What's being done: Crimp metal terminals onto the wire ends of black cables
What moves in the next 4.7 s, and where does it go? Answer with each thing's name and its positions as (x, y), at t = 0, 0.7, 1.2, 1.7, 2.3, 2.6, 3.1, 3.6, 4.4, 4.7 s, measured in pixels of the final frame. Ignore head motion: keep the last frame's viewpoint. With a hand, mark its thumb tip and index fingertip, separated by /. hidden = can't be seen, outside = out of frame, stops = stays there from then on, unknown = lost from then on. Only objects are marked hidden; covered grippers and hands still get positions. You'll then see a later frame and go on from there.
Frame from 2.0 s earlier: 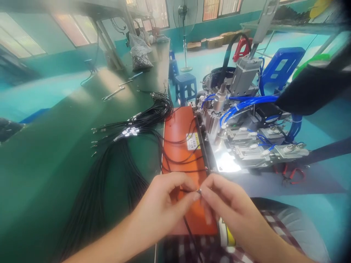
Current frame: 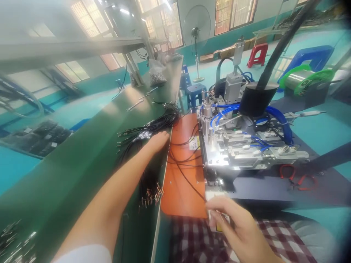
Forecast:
black cable with stripped wire ends: (185, 178) (190, 168) (185, 170) (184, 174) (185, 178) (183, 180) (183, 177) (184, 175) (190, 169) (184, 167)
left hand: (172, 142)/(171, 137) (230, 203)/(230, 188) (209, 188)/(213, 192) (216, 196)/(220, 202) (223, 210)/(220, 218) (219, 200)/(215, 204) (216, 196)/(217, 186) (217, 194)/(212, 189) (221, 186)/(217, 188) (216, 183)/(212, 189)
right hand: (217, 211)/(208, 215) (228, 193)/(225, 191) (230, 196)/(225, 195) (222, 194)/(221, 197) (223, 198)/(217, 201) (227, 199)/(219, 194) (223, 196)/(221, 199) (223, 196)/(222, 200) (220, 186)/(225, 199) (215, 189)/(218, 198)

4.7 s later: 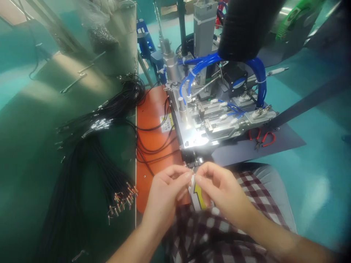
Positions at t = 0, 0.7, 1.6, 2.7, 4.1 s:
black cable with stripped wire ends: (147, 165) (142, 166) (146, 168) (146, 173) (148, 175)
left hand: (194, 172)/(191, 177) (186, 170)/(184, 178) (190, 172)/(189, 178) (188, 173)/(186, 178) (198, 177)/(197, 181)
right hand: (194, 176)/(200, 185) (199, 178)/(187, 173) (193, 170)/(196, 176) (194, 176)/(198, 186) (197, 170)/(201, 179)

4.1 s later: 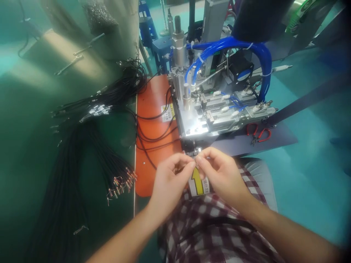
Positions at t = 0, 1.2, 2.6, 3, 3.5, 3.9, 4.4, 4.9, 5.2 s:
black cable with stripped wire ends: (149, 159) (157, 149) (157, 151) (157, 151) (155, 151) stops
left hand: (197, 163)/(196, 167) (204, 153)/(201, 160) (205, 155)/(202, 161) (204, 155)/(201, 161) (198, 155)/(201, 154) (190, 155)/(199, 151) stops
right hand: (197, 157)/(200, 166) (205, 154)/(209, 163) (204, 153)/(206, 159) (208, 149)/(206, 155) (207, 146)/(211, 155) (203, 145)/(208, 155) (203, 145)/(207, 153) stops

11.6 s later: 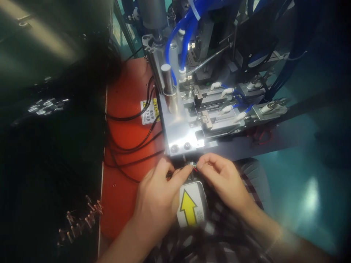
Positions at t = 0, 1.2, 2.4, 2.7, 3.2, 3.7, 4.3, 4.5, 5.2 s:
right hand: (198, 163)/(199, 170) (197, 165)/(201, 172) (198, 162)/(200, 170) (198, 162)/(200, 169) (198, 162)/(200, 169) (199, 161)/(200, 168) (200, 164)/(200, 170) (200, 164)/(201, 170) (204, 167)/(203, 174)

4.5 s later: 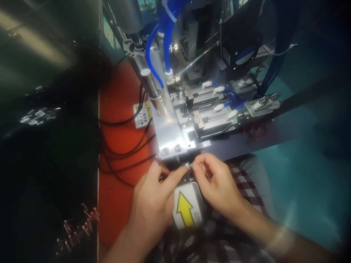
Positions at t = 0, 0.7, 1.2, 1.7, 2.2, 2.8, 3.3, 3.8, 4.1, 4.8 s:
left hand: (171, 180)/(184, 168) (170, 180)/(183, 169) (169, 181)/(183, 168) (170, 181)/(184, 169) (172, 181)/(184, 169) (169, 179)/(182, 170) (167, 180)/(181, 176) (163, 182)/(175, 175) (165, 184)/(178, 171) (165, 180)/(182, 171)
right hand: (195, 165)/(196, 171) (199, 168)/(197, 175) (196, 161)/(194, 166) (191, 159)/(191, 165) (192, 164)/(192, 168) (191, 161)/(195, 173) (193, 161)/(196, 173) (192, 161)/(197, 171) (196, 157)/(196, 172) (194, 162)/(197, 173)

